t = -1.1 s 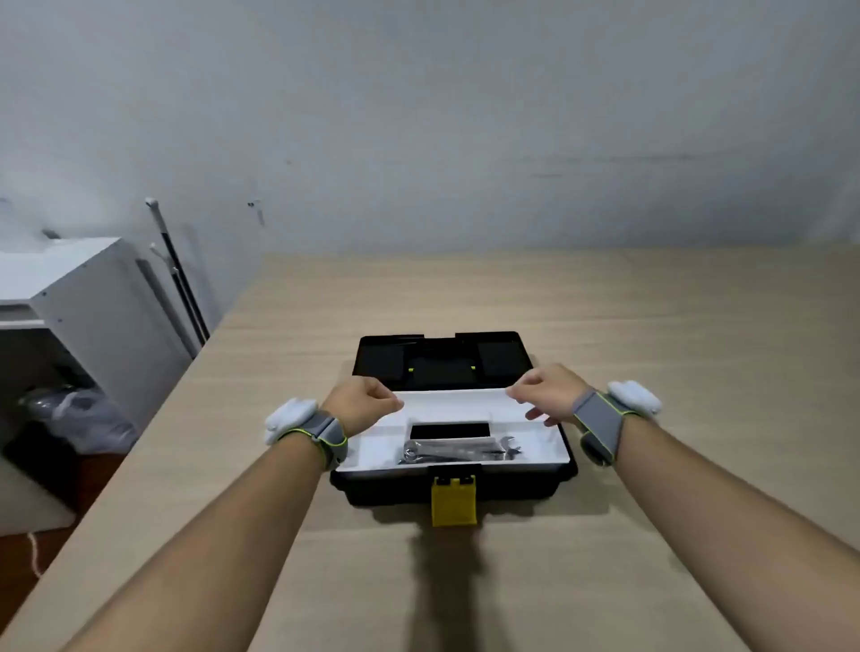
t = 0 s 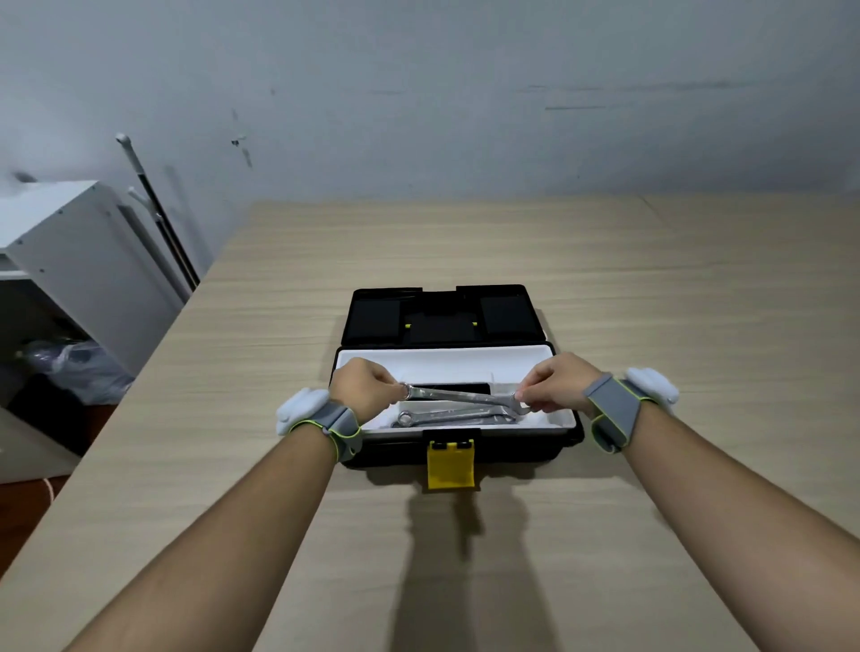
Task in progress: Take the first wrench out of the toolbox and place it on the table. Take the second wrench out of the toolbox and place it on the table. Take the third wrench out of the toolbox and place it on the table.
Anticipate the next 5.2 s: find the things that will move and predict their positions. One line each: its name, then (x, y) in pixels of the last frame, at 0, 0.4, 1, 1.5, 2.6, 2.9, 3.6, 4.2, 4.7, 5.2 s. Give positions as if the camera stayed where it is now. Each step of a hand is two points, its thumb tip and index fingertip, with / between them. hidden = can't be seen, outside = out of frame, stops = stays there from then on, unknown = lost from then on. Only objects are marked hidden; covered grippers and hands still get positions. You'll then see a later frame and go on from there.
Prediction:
silver combination wrench: (461, 397) (456, 478) (449, 519) stops
silver combination wrench: (457, 414) (457, 414) (457, 414) (457, 414) (456, 413) (454, 407) (454, 496) (453, 551) stops
left hand: (403, 388)/(399, 401) (386, 472)/(389, 485) (396, 515)/(393, 522) (398, 514)/(393, 520) (408, 408)/(393, 425) (405, 405)/(393, 419) (393, 497)/(387, 505) (401, 545)/(393, 551) (394, 478)/(379, 497) (401, 420)/(394, 419)
right hand: (517, 400)/(520, 400) (518, 479)/(521, 482) (503, 525)/(500, 508) (504, 513)/(499, 500) (511, 399)/(521, 405) (517, 403)/(520, 406) (521, 498)/(518, 483) (513, 558)/(506, 533) (508, 457)/(513, 470) (505, 415)/(513, 407)

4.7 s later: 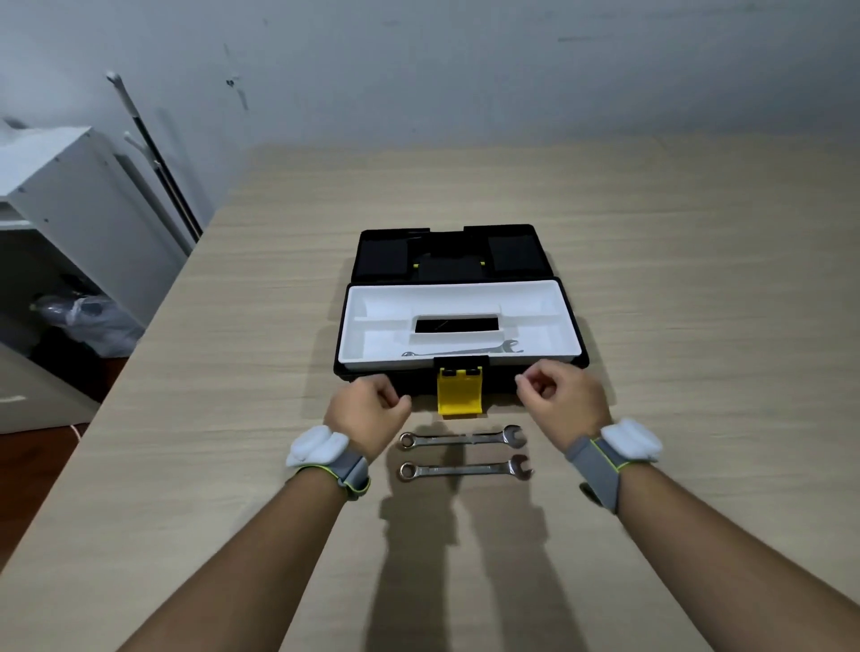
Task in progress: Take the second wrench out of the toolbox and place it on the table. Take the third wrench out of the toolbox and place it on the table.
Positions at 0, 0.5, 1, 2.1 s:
silver combination wrench: (462, 351) (459, 351) (460, 349) (465, 470)
left hand: (407, 400)/(394, 415) (412, 351)/(405, 351) (414, 347)/(406, 349) (409, 475)/(403, 469)
right hand: (516, 379)/(520, 391) (512, 346)/(521, 340) (511, 353)/(512, 347) (529, 475)/(529, 466)

